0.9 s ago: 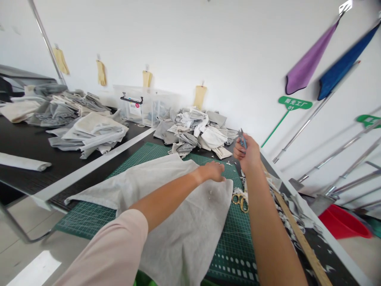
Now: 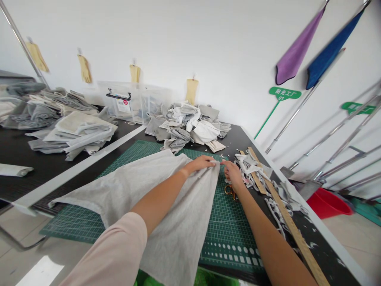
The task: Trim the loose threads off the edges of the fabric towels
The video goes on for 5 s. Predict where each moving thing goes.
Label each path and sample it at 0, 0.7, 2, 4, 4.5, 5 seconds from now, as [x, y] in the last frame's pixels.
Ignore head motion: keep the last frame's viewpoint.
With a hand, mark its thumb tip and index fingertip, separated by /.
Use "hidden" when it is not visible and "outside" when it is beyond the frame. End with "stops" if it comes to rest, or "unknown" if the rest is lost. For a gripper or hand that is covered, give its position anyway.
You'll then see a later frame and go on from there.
blue thread snips: [224, 161] [224, 164] [227, 163] [214, 159] [208, 155] [208, 156]
left hand: [217, 165]/[216, 166] [217, 161]/[217, 162] [218, 160]/[219, 160] [211, 155]/[212, 158] [204, 153]/[206, 155] [204, 153]/[206, 155]
right hand: [223, 160]/[223, 165] [217, 164]/[221, 167] [219, 163]/[223, 166] [214, 157]/[214, 165] [207, 154]/[206, 160] [208, 155]/[207, 162]

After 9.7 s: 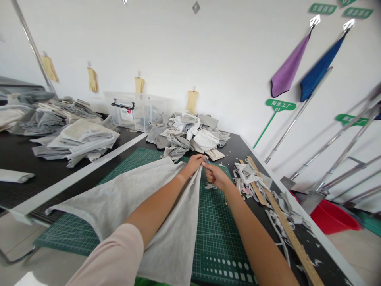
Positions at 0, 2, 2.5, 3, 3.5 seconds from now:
light gray fabric towel: [154, 211] hidden hidden [187, 209] [192, 215]
blue thread snips: [205, 164] hidden hidden [239, 150] [220, 162]

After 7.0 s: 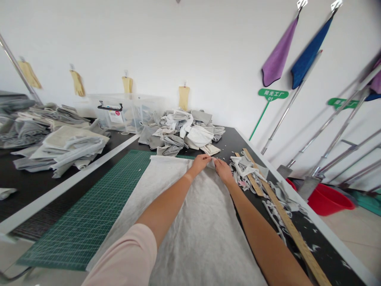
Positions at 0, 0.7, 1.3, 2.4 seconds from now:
light gray fabric towel: [188, 216] [188, 216] [189, 216] [192, 208]
left hand: [211, 158]/[212, 160] [212, 158]/[213, 160] [214, 157]/[213, 157] [195, 118]/[195, 119]
right hand: [215, 159]/[217, 168] [217, 158]/[217, 167] [220, 164]/[222, 166] [216, 182]/[214, 176]

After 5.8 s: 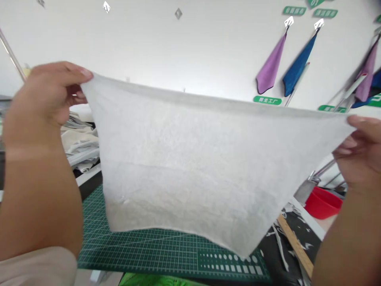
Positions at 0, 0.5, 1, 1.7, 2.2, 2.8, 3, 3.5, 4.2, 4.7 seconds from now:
light gray fabric towel: hidden [169, 218] [174, 219] [174, 220] [174, 221] [173, 220] [173, 219] [189, 154] [218, 158] [215, 187]

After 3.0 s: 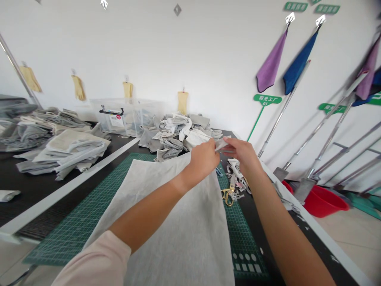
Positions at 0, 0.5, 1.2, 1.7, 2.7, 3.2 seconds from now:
light gray fabric towel: [171, 218] [188, 153] [216, 157] [214, 186] [197, 172] [184, 174]
left hand: [215, 152]/[215, 148] [186, 135]/[193, 135] [181, 126]/[186, 126] [214, 147]/[217, 143] [204, 81]/[206, 95] [181, 55]/[189, 65]
right hand: [223, 138]/[223, 141] [303, 110]/[299, 109] [356, 102]/[355, 101] [261, 99]/[258, 102] [207, 173]/[201, 159] [203, 202]/[195, 193]

